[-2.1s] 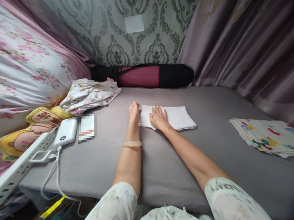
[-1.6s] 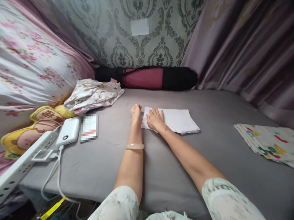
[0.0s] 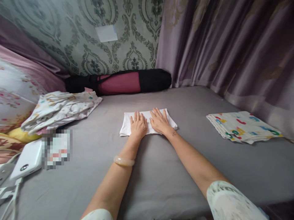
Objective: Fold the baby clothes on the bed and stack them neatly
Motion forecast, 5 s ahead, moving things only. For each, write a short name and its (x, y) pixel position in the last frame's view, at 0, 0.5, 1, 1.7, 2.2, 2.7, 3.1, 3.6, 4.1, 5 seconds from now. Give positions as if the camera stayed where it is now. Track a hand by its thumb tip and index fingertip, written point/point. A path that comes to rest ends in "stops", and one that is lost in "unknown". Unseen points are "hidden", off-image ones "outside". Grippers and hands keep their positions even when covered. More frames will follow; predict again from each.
left hand: (146, 120)/(142, 115) (146, 120)/(141, 115) (141, 119)/(136, 115) (137, 118)/(132, 115) (144, 118)/(144, 113) (142, 118)/(141, 115) (145, 120)/(142, 115) (146, 120)/(141, 115) (140, 119)/(133, 115) (140, 119)/(134, 116)
right hand: (151, 119)/(150, 112) (152, 119)/(152, 113) (155, 117)/(156, 112) (158, 115)/(162, 111) (148, 118)/(146, 113) (148, 119)/(146, 113) (151, 120)/(149, 114) (149, 121)/(148, 115) (152, 118)/(154, 113) (153, 119)/(153, 113)

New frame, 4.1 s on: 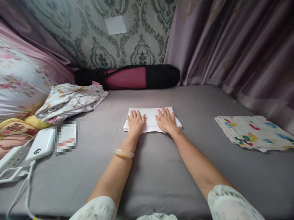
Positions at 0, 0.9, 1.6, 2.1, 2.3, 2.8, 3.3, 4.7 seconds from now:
left hand: (144, 115)/(138, 111) (144, 116)/(139, 113) (133, 119)/(132, 114) (130, 118)/(129, 113) (129, 118)/(128, 112) (125, 118)/(125, 112) (122, 117)/(122, 112) (132, 117)/(128, 120)
right hand: (156, 116)/(159, 110) (157, 116)/(158, 111) (159, 112)/(164, 108) (147, 115)/(150, 110) (145, 115)/(148, 110) (137, 115)/(140, 110) (127, 116)/(130, 110) (171, 115)/(172, 118)

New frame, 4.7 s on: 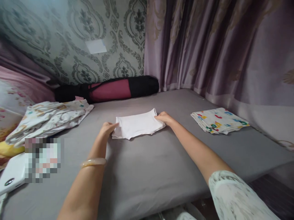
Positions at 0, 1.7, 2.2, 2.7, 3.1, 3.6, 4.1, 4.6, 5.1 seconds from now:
folded white baby garment: (138, 125) (227, 115) (229, 116) (231, 116) (240, 116) (246, 115) (244, 114) (184, 119) (184, 119)
right hand: (155, 118)/(157, 120) (252, 102)/(252, 102) unknown

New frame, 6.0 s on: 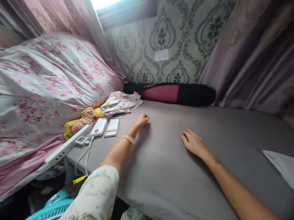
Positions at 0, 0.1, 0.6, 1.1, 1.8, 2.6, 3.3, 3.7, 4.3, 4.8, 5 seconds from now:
lion-print long-sleeved baby shirt: (119, 103) (119, 103) (119, 103) (121, 102) (123, 100) (151, 112) (171, 121) (177, 122) (180, 124) stops
left hand: (148, 119)/(149, 121) (140, 117)/(142, 117) (114, 108)/(115, 107) (114, 104)/(113, 103) (121, 96)/(121, 97) (168, 118)/(166, 121) (162, 119)/(158, 118) (161, 124)/(160, 123) (164, 115)/(164, 115) (164, 117)/(163, 116) (163, 116)/(161, 116)
right hand: (184, 137)/(184, 133) (176, 136)/(176, 132) (166, 131)/(168, 133) (167, 130)/(168, 131) (166, 131)/(168, 132) (168, 125)/(170, 116) (183, 117)/(183, 119) (189, 113)/(190, 115) (200, 119)/(198, 119) (194, 123)/(193, 121) (195, 122)/(193, 122)

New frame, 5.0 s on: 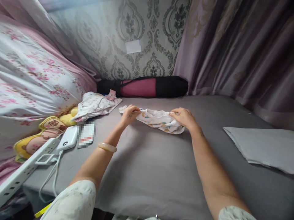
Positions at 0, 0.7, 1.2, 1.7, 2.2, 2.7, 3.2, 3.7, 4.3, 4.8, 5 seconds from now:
lion-print long-sleeved baby shirt: (158, 119) (153, 109) (153, 97) (158, 98) (162, 99) (161, 98) (162, 102) (155, 120) (160, 138) stops
left hand: (140, 112)/(140, 113) (132, 93)/(134, 94) (124, 63)/(123, 67) (137, 72)/(134, 73) (140, 73)/(138, 76) (139, 74)/(138, 76) (132, 72)/(133, 74) (115, 73)/(115, 74) (142, 111)/(143, 112) stops
right hand: (171, 114)/(170, 113) (179, 96)/(178, 98) (189, 64)/(189, 66) (186, 70)/(186, 74) (193, 67)/(190, 71) (192, 68)/(189, 73) (193, 68)/(189, 70) (201, 76)/(195, 79) (172, 112)/(172, 113) stops

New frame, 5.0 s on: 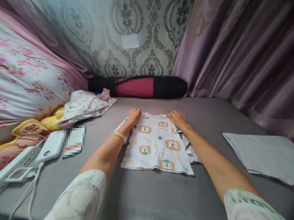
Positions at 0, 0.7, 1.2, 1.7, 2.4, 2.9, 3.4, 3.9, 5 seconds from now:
lion-print long-sleeved baby shirt: (157, 142) (156, 137) (156, 136) (156, 135) (155, 133) stops
left hand: (140, 113)/(141, 113) (141, 111)/(142, 112) (146, 110)/(145, 111) (147, 111)/(146, 108) (170, 118)/(173, 118) (171, 119)/(174, 117) (173, 119)/(175, 117) (177, 123)/(176, 117) (176, 122)/(176, 116)
right hand: (169, 115)/(169, 116) (167, 112)/(167, 112) (163, 111)/(163, 111) (169, 109)/(168, 109) (193, 144)/(197, 146) (202, 129)/(205, 130) (213, 117)/(211, 118) (210, 116)/(209, 115) (180, 116)/(178, 113)

